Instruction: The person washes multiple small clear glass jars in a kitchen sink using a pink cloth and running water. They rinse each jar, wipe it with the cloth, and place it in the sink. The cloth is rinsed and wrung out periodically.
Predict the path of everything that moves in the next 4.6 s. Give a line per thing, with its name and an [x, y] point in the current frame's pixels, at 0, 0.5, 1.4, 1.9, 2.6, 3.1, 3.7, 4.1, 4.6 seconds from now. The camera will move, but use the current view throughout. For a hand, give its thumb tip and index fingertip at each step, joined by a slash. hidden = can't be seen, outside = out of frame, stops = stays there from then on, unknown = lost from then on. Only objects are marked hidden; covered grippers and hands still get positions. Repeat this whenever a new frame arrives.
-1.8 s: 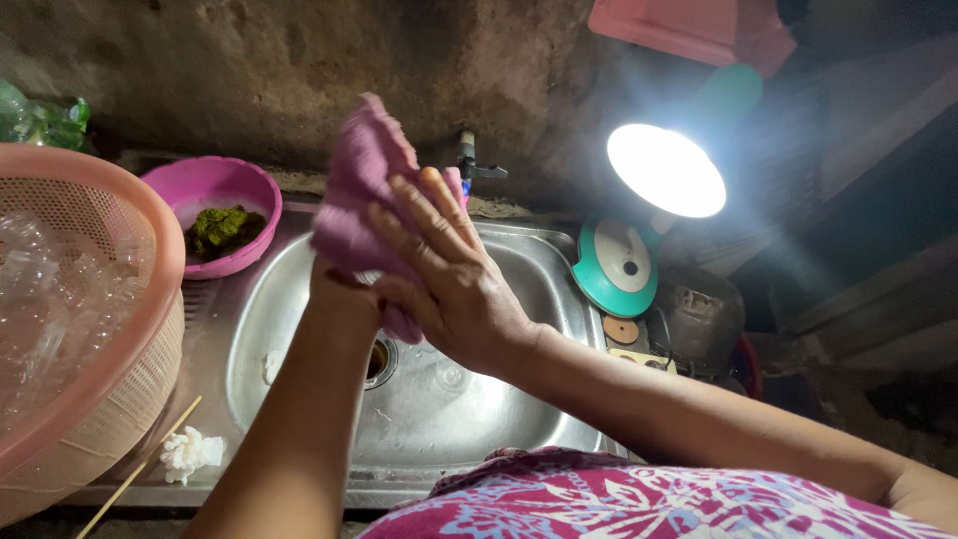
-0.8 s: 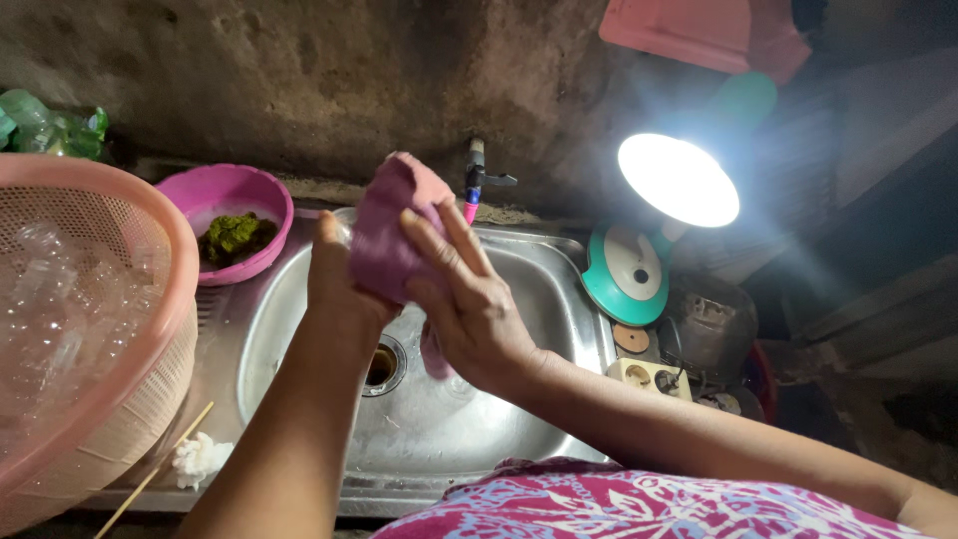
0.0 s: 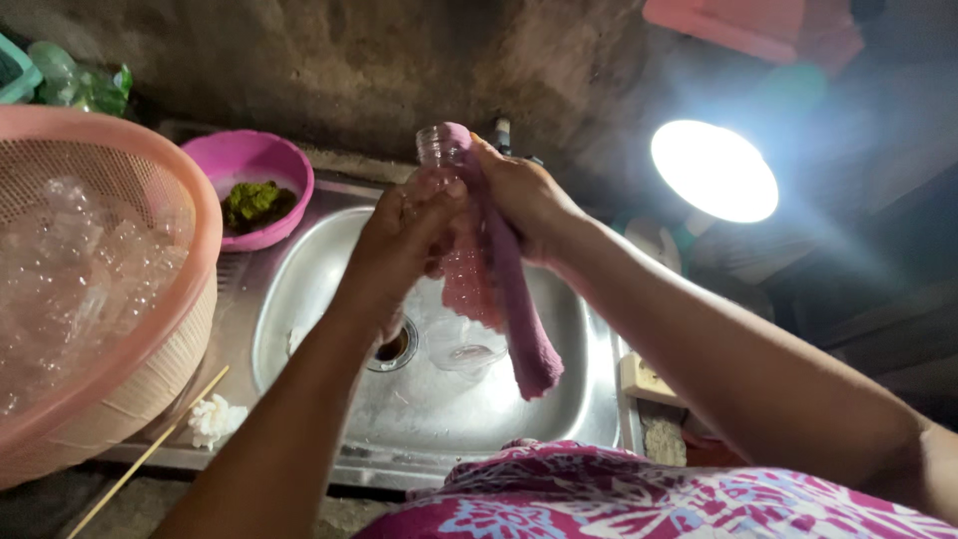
pink cloth: [501, 269] [544, 345] [542, 310] [543, 312] [556, 312] [529, 297] [306, 270] [120, 287] [77, 303]
clear plastic bottle: [446, 195] [357, 260] [461, 309] [476, 326] [488, 325] [434, 348] stops
left hand: [460, 189]/[445, 186] [388, 258]/[339, 195] [470, 328]/[458, 276] [493, 340]/[480, 289] [502, 347]/[478, 290] [452, 296]/[437, 254] outside outside outside
right hand: [470, 129]/[443, 161] [484, 332]/[484, 290] [508, 279]/[507, 256] [505, 282]/[501, 260] [508, 287]/[508, 251] [460, 254]/[473, 257] [207, 202]/[209, 211] outside outside

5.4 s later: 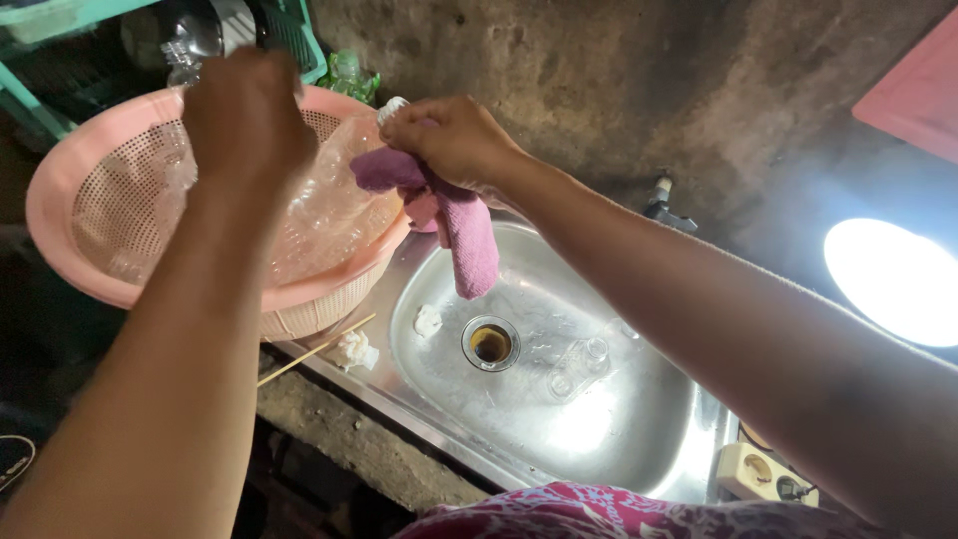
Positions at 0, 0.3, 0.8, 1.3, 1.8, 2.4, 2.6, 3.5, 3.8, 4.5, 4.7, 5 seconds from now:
pink cloth: [446, 213] [467, 210] [589, 214] [627, 330] [591, 405] [592, 413] [595, 409] [466, 282] [355, 249] [257, 183] [249, 163] [228, 162]
large pink colander basket: [217, 210] [217, 210] [288, 213] [309, 202] [285, 198] [286, 199] [283, 200] [231, 202] [195, 207] [231, 199] stops
clear plastic bottle: [352, 165] [369, 165] [507, 179] [557, 294] [535, 356] [533, 370] [531, 369] [516, 377] stops
left hand: [285, 116]/[290, 88] [309, 164]/[313, 141] [457, 254]/[424, 224] [437, 255]/[425, 229] [433, 255]/[422, 227] [438, 248]/[421, 228] [435, 243]/[416, 228] [392, 241]/[383, 225] [241, 147]/[312, 179] [212, 140]/[203, 132] [190, 143]/[199, 138] [121, 79]/[125, 95]
right hand: [388, 133]/[386, 138] [410, 126]/[408, 131] [550, 134]/[550, 139] [579, 269]/[590, 279] [544, 359]/[554, 377] [548, 382]/[555, 392] [548, 380]/[553, 390] [382, 223]/[397, 228] [305, 147]/[307, 183] [245, 184]/[255, 118] [274, 145]/[262, 116] [253, 150]/[253, 127]

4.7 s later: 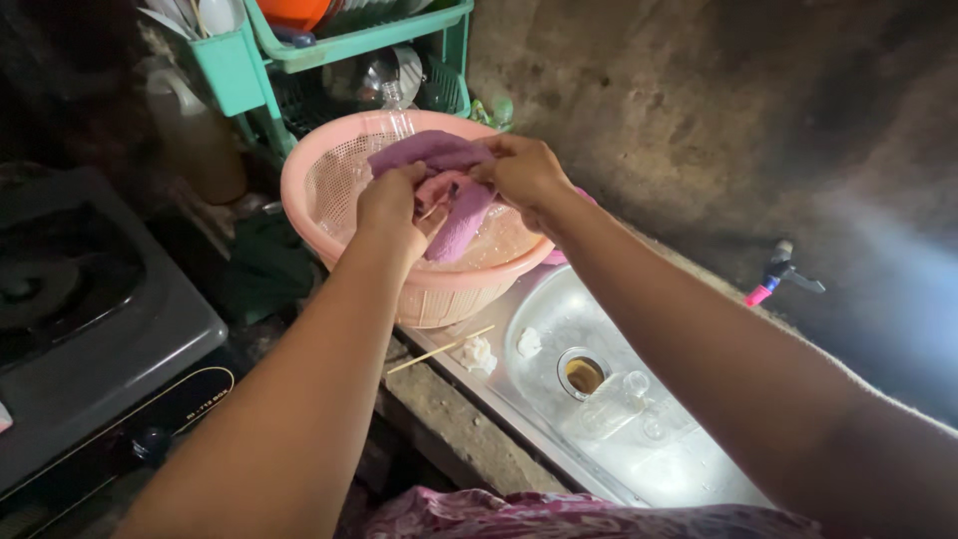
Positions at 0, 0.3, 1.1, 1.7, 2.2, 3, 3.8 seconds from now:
pink cloth: [446, 187] [436, 188] [402, 190] [405, 299] stops
clear plastic bottle: hidden hidden hidden [451, 231] [448, 233] [498, 178] [630, 267]
left hand: [420, 168]/[423, 166] [407, 124]/[398, 134] [392, 162]/[389, 167] [411, 207]/[420, 198] [418, 192]/[418, 191] [465, 222]/[466, 222] [622, 264]/[631, 235]
right hand: [473, 175]/[467, 155] [455, 178]/[455, 163] [476, 215]/[493, 206] [461, 194]/[473, 181] [456, 198]/[474, 201] [517, 118]/[529, 99] [654, 251]/[663, 231]

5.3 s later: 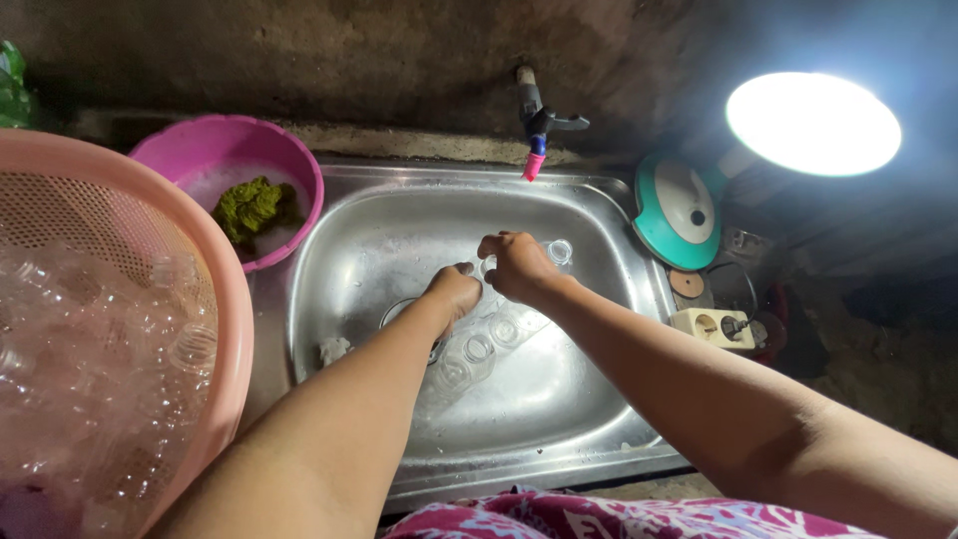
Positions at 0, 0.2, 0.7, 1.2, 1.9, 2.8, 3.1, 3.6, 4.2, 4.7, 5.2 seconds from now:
clear plastic bottle: [482, 284] [481, 285] [475, 287] [453, 341] stops
clear plastic bottle: hidden hidden hidden hidden hidden outside outside [116, 298] [428, 258] [438, 272] [440, 275]
left hand: [475, 293]/[470, 267] [476, 292]/[472, 265] [473, 286]/[466, 257] [285, 262]/[286, 206] outside outside outside [276, 217]/[181, 94] [434, 271]/[426, 219] [425, 290]/[420, 247] [433, 296]/[420, 250]
right hand: [490, 278]/[484, 256] [489, 278]/[483, 255] [486, 283]/[474, 249] [313, 190]/[308, 163] [132, 468]/[75, 391] [31, 488]/[17, 417] [15, 415]/[20, 333] [232, 158]/[289, 133] [442, 264]/[435, 226] [441, 273]/[431, 247] [444, 278]/[433, 251]

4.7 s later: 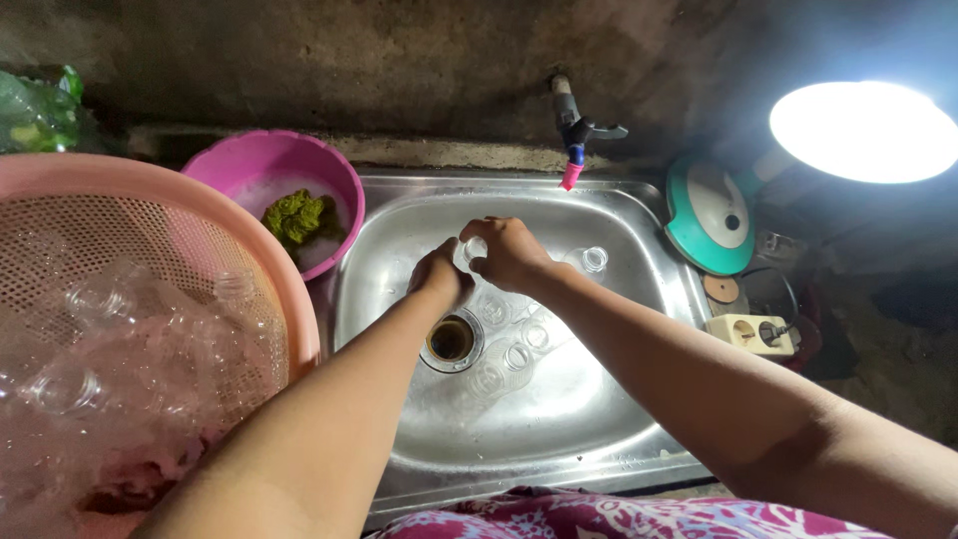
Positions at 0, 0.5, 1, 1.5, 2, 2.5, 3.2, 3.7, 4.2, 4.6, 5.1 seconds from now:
clear plastic bottle: [470, 262] [472, 266] [473, 266] [465, 277] [456, 291] stops
clear plastic bottle: hidden hidden hidden hidden hidden hidden outside [392, 305] [441, 311] [448, 288] [444, 281]
left hand: [457, 280]/[452, 240] [464, 287]/[452, 244] [470, 288]/[452, 243] [422, 211]/[408, 187] [60, 370]/outside [13, 423]/[6, 405] [5, 131]/outside [431, 205]/[395, 174] [434, 282]/[423, 270] [434, 284]/[422, 270] [436, 290]/[420, 259]
right hand: [474, 263]/[464, 238] [476, 268]/[465, 243] [478, 271]/[464, 236] [432, 202]/[415, 179] [18, 395]/outside [6, 446]/outside outside [423, 193]/[422, 177] [449, 270]/[436, 263] [443, 270]/[432, 263] [442, 284]/[433, 263]

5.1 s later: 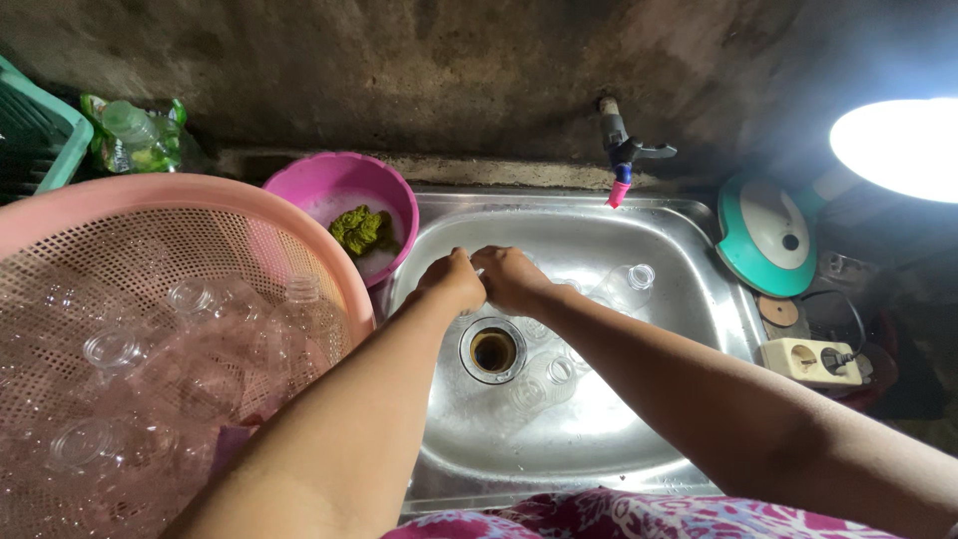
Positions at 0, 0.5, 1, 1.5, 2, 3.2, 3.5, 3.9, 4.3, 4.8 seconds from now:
clear plastic bottle: [481, 281] [480, 280] [474, 286] [469, 292] [463, 298] stops
clear plastic bottle: hidden hidden hidden hidden [45, 510] [327, 292] [491, 299] [518, 366] [511, 391] [505, 415]
left hand: [472, 291]/[457, 261] [474, 293]/[454, 260] [461, 264]/[451, 226] [185, 324]/[127, 284] outside [344, 182]/[330, 117] [557, 222]/[557, 178] [565, 285]/[539, 274] [509, 364]/[505, 352] [480, 405]/[486, 393]
right hand: [478, 286]/[470, 265] [482, 293]/[464, 264] [464, 261]/[454, 236] [202, 327]/[184, 305] [69, 505]/outside [340, 225]/[301, 118] [547, 231]/[529, 160] [569, 296]/[552, 266] [524, 353]/[512, 330] [515, 383]/[504, 367]

